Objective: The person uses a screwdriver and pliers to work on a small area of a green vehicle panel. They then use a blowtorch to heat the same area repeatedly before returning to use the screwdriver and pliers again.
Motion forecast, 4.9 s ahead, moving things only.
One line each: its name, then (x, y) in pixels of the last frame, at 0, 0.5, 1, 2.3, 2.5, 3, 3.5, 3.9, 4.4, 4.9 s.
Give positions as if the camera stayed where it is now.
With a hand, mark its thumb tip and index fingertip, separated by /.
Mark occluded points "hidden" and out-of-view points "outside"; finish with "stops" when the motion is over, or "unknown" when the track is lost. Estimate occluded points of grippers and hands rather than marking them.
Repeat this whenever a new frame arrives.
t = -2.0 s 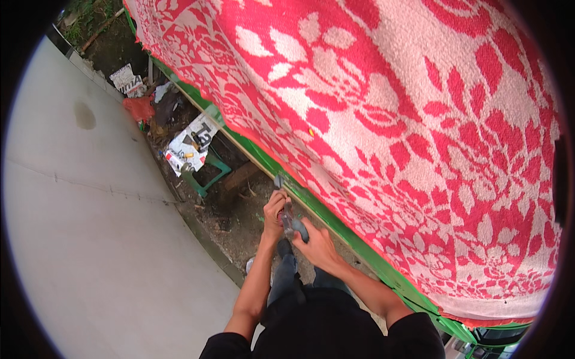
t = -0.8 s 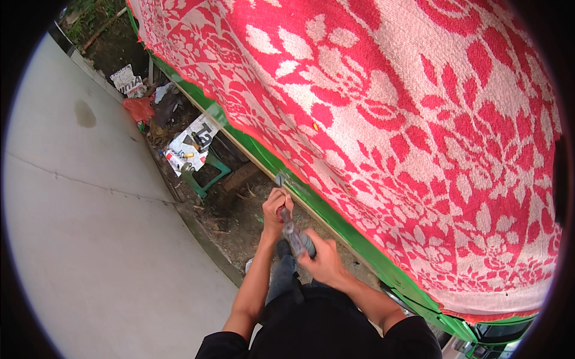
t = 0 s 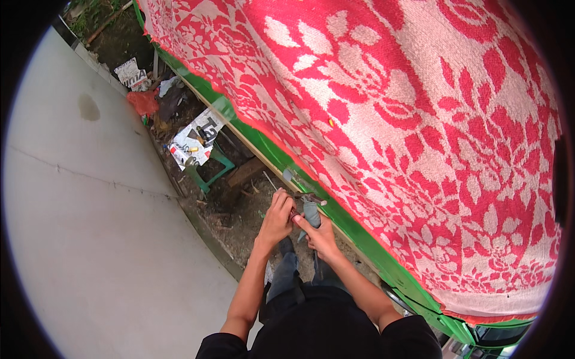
hammer with grey wrapped handle: (312, 215) (323, 225) (323, 241) (327, 220) (326, 217) (326, 220) (320, 221) (324, 218) (322, 223) (322, 227)
red-handled screwdriver: (287, 206) (295, 210) (300, 230) (285, 212) (268, 200) (275, 188) (258, 178) (263, 183) (271, 198) (276, 201)
small grey metal piece: (290, 174) (290, 174) (282, 184) hidden hidden hidden hidden hidden hidden hidden
left hand: (296, 214)/(293, 207) (266, 194)/(262, 187) (283, 181)/(285, 184) (300, 210)/(288, 211) (290, 193)/(276, 202) (289, 189)/(279, 183) (274, 181)/(267, 179) (281, 178)/(270, 187) (287, 190)/(275, 200) (293, 195)/(281, 204)
right hand: (297, 218)/(300, 219) (309, 228)/(315, 221) (314, 243)/(319, 242) (314, 220)/(320, 217) (315, 217)/(321, 214) (315, 220)/(321, 213) (308, 222)/(316, 211) (311, 219)/(318, 214) (309, 224)/(318, 212) (310, 227)/(319, 214)

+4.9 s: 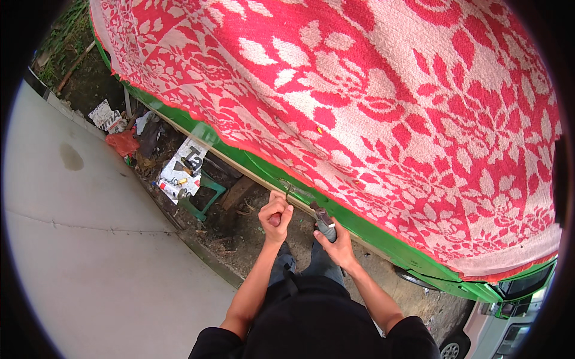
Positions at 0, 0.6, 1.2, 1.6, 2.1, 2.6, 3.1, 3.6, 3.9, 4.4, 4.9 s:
hammer with grey wrapped handle: (327, 230) (318, 262) (310, 271) (303, 253) (311, 257) (296, 263) (284, 257) (283, 261) (285, 262) (296, 262) (296, 259)
right hand: (316, 232)/(321, 218) (305, 265)/(306, 248) (300, 273)/(305, 257) (301, 267)/(306, 252) (302, 264)/(308, 251) (290, 273)/(293, 255) (282, 274)/(287, 256) (280, 272)/(285, 253) (281, 273)/(285, 255) (291, 273)/(298, 257) (292, 270)/(299, 253)

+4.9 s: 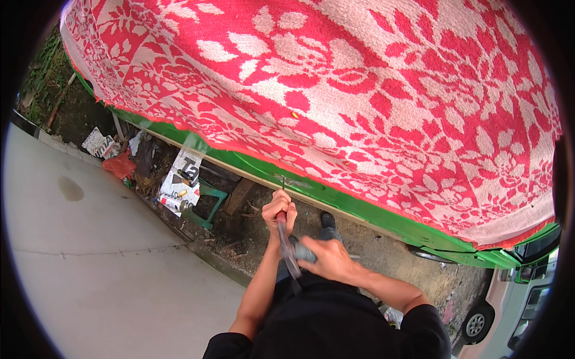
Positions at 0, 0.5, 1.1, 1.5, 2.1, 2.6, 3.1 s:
hammer with grey wrapped handle: (301, 252) (299, 248) (298, 252) (295, 253) (290, 250) (290, 250) (289, 237)
red-handled screwdriver: (281, 214) (280, 213) (267, 208) (264, 205) (267, 199) (271, 202) (274, 199)
left hand: (291, 203)/(282, 214) (290, 202)/(282, 212) (279, 195)/(274, 207) (274, 193)/(275, 201) (278, 195)/(277, 195) (287, 199)/(282, 197) (290, 193)/(282, 191)
right hand: (298, 264)/(303, 246) (298, 262)/(302, 245) (294, 263)/(295, 244) (290, 263)/(290, 244) (287, 260)/(291, 244) (288, 259)/(293, 241) (289, 249)/(294, 231)

